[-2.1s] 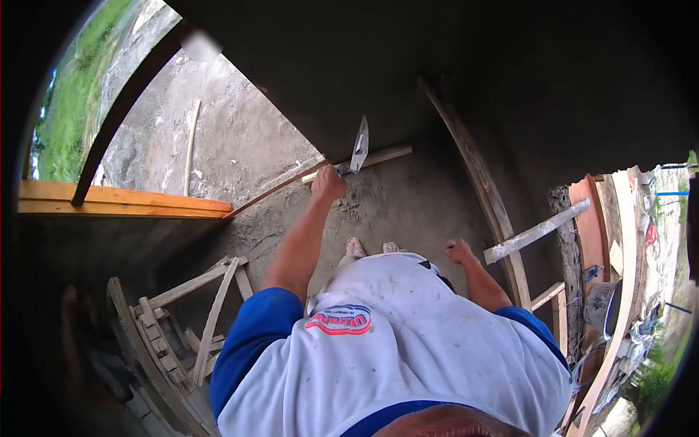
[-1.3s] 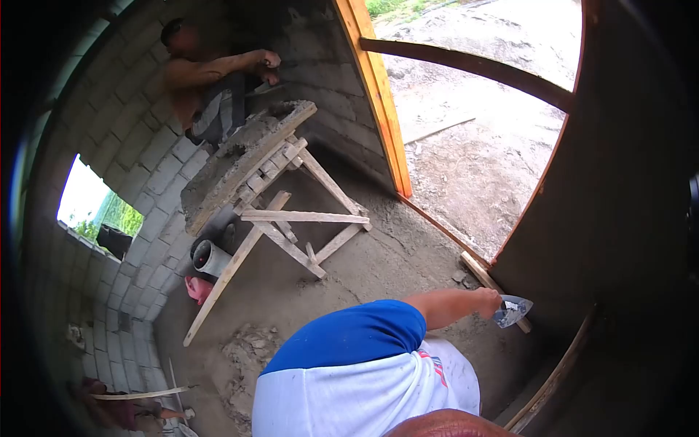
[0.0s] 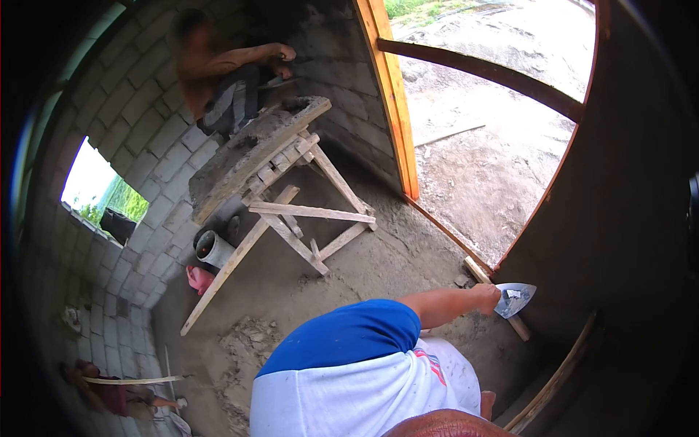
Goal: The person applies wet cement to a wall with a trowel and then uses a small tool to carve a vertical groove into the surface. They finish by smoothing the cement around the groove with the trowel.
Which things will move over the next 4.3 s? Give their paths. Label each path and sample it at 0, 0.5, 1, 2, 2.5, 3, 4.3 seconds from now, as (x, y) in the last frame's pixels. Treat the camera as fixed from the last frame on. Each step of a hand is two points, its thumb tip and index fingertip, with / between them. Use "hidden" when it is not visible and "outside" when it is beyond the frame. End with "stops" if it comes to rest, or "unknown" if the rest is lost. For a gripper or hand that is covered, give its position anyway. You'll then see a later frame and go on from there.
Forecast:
pointed steel trowel with orange handle: (512, 299) (508, 298) (524, 299) (547, 289) stops
left hand: (487, 309)/(487, 305) (481, 306)/(485, 301) (501, 305)/(496, 301) (532, 295)/(534, 289) stops
right hand: (471, 400)/(478, 391) (470, 389)/(472, 393) (503, 361)/(500, 360) (554, 293)/(552, 294) (557, 293)/(557, 293) stops

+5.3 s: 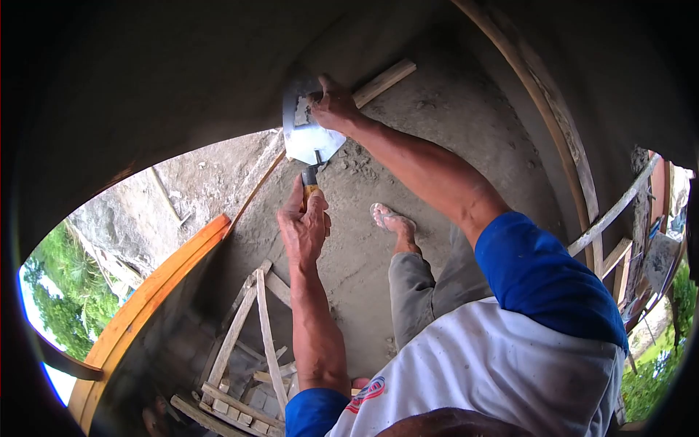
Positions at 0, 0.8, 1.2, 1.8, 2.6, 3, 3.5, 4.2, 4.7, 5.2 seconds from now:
pointed steel trowel with orange handle: (309, 131) (364, 89) (362, 89) (346, 98) (321, 126) (339, 128) (327, 101) (329, 95) (375, 74) (377, 52)
left hand: (318, 195)/(306, 178) (366, 135)/(367, 132) (371, 134)/(356, 123) (354, 147)/(342, 137) (324, 177)/(314, 163) (344, 185)/(340, 177) (348, 159)/(360, 164) (344, 144)/(351, 153) (382, 134)/(385, 144) (392, 109)/(397, 121)
right hand: (311, 99)/(318, 87) (367, 69)/(365, 69) (367, 63)/(370, 57) (350, 69)/(354, 64) (323, 96)/(329, 91) (338, 106)/(341, 96) (318, 116)/(305, 85) (321, 107)/(315, 79) (367, 87)/(359, 68) (372, 61)/(362, 46)

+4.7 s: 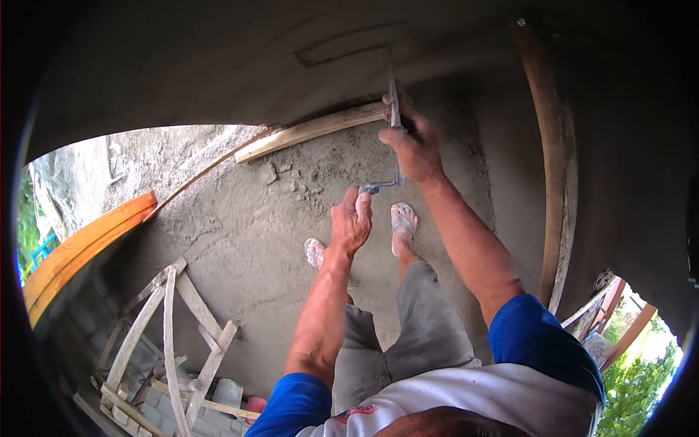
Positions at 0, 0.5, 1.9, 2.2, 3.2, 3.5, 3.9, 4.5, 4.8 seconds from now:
pointed steel trowel with orange handle: (394, 115) (409, 88) (296, 140) (302, 128) (297, 138) (274, 138) (283, 118) (290, 100) (293, 106)
left hand: (365, 192)/(362, 202) (390, 165)/(387, 178) (304, 217)/(297, 209) (324, 198)/(314, 193) (331, 221)/(314, 220) (281, 232)/(258, 219) (278, 221)/(259, 201) (293, 230)/(267, 184) (293, 251)/(265, 208)
right hand: (384, 132)/(381, 99) (406, 100)/(399, 72) (315, 122)/(310, 118) (319, 108)/(316, 109) (314, 104)/(308, 107) (322, 84)/(307, 70) (330, 70)/(330, 72) (330, 51)/(329, 56) (349, 70)/(352, 73)

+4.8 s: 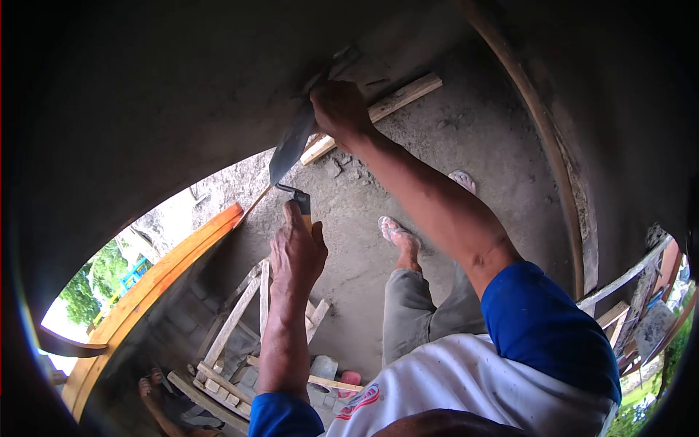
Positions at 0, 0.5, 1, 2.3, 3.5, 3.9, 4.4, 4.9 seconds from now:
pointed steel trowel with orange handle: (292, 144) (286, 161) (295, 173) (279, 160) (314, 151) (352, 132) (330, 151) (322, 151)
left hand: (316, 228)/(294, 206) (317, 237)/(292, 217) (326, 250)/(305, 231) (302, 212)/(290, 194) (347, 232)/(321, 204) (383, 194)/(358, 174) (367, 210)/(341, 193) (335, 229)/(314, 202)
right hand: (320, 105)/(324, 105) (306, 118)/(311, 121) (310, 144)/(316, 137) (295, 104)/(301, 102) (329, 123)/(321, 122) (356, 108)/(358, 108) (331, 126)/(339, 119) (329, 124)/(322, 131)

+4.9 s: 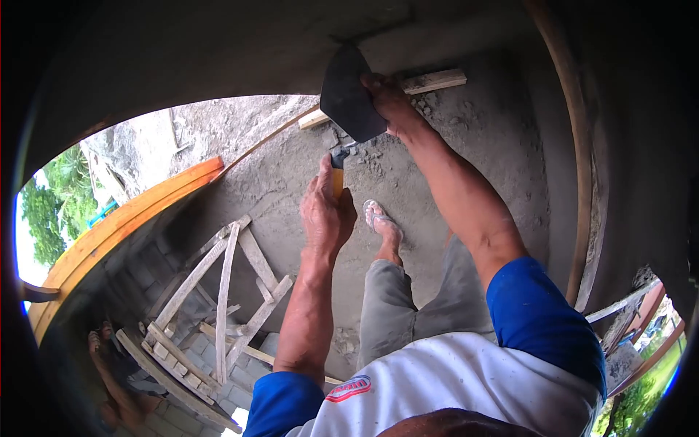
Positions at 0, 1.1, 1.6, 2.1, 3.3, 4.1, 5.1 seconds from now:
pointed steel trowel with orange handle: (349, 101) (368, 256) (273, 302) (383, 157) (365, 126) (261, 302) (375, 359)
left hand: (342, 193)/(327, 155) (357, 318)/(348, 307) (294, 331)/(289, 331) (385, 233)/(373, 209) (377, 178)/(364, 156) (303, 366)/(286, 350) (344, 389)/(332, 386)
right hand: (364, 75)/(353, 82) (400, 255)/(400, 260) (519, 259)/(515, 260) (382, 112)/(404, 97) (356, 102)/(364, 94) (518, 259)/(517, 248) (448, 266)/(446, 257)

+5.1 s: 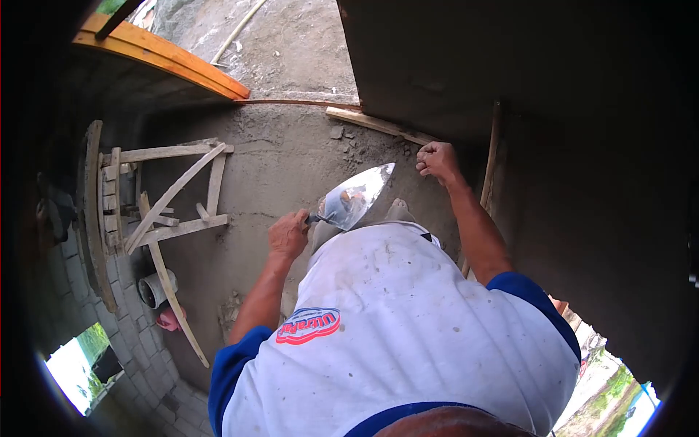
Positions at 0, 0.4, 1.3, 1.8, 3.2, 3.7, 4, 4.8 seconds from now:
pointed steel trowel with orange handle: (352, 201) (293, 213) outside hidden outside outside (471, 5) (443, 52)
left hand: (307, 227)/(304, 217) (271, 235)/(264, 231) (427, 31)/outside outside (441, 5)/outside (423, 40)/(421, 10) (420, 57)/(417, 28) (408, 91)/(407, 68)
right hand: (419, 154)/(418, 154) (398, 210)/(399, 211) outside unknown

